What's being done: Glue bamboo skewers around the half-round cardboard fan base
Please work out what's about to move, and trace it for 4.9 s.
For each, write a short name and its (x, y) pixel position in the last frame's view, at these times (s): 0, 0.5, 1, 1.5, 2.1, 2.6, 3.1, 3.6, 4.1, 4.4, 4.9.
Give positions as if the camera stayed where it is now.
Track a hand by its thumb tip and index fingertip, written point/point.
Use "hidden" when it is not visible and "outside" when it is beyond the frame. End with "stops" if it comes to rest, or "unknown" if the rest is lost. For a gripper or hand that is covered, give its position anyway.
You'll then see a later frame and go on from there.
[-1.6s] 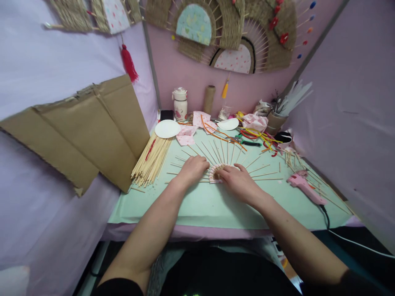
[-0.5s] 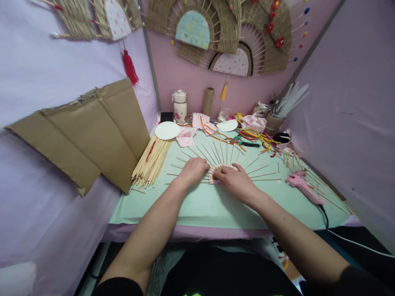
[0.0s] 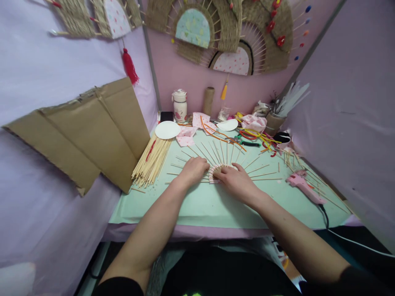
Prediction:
left hand: (205, 170)/(206, 173) (205, 170)/(206, 173) (205, 169)/(206, 173) (205, 169)/(206, 172) (205, 170)/(206, 172) (205, 170)/(206, 172) (206, 168)/(208, 170) (201, 150)/(205, 150) (202, 156)/(210, 156) (205, 159)/(208, 161) (201, 166)/(203, 170)

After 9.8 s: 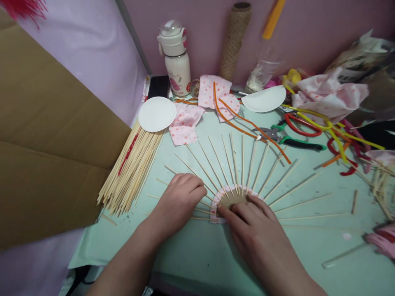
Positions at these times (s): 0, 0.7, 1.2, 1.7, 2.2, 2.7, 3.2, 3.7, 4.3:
left hand: (204, 195)/(204, 198) (212, 202)/(211, 206) stops

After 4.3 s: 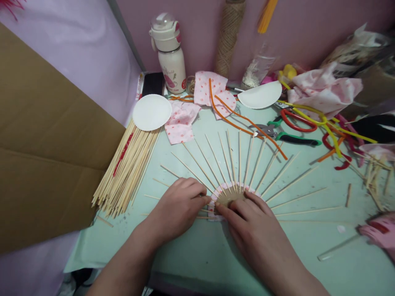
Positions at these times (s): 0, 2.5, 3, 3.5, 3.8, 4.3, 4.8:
pink hot glue gun: (379, 233) outside (381, 239) (350, 241) (311, 236) (258, 226) (255, 222)
thin bamboo skewer: (193, 173) (201, 172) (199, 169) (196, 174) (196, 170) stops
left hand: (207, 201)/(209, 205) (195, 179)/(199, 186) (198, 178)/(198, 184) (201, 178)/(198, 183) (203, 176)/(202, 178) (194, 171)/(196, 173) (194, 172)/(196, 173)
right hand: (226, 215)/(213, 204) (384, 233)/outside unknown

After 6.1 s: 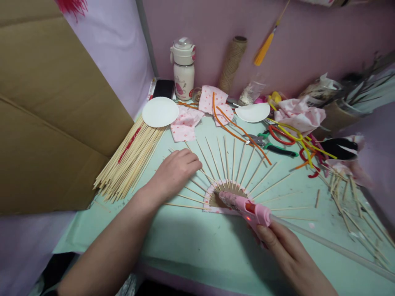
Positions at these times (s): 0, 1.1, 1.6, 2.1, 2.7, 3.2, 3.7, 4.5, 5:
pink hot glue gun: (249, 210) (365, 219) (360, 220) (365, 225) (377, 236) stops
thin bamboo skewer: (196, 166) (194, 173) stops
left hand: (198, 168)/(197, 171) (200, 177)/(197, 179) (200, 178)/(197, 179) (202, 178)/(197, 182) (203, 179)/(197, 182) (202, 180)/(197, 181) (200, 179)/(195, 181) (201, 179)/(197, 180) (201, 180)/(198, 180)
right hand: (254, 222)/(242, 220) (349, 224)/(341, 232) (349, 222)/(360, 218) unknown

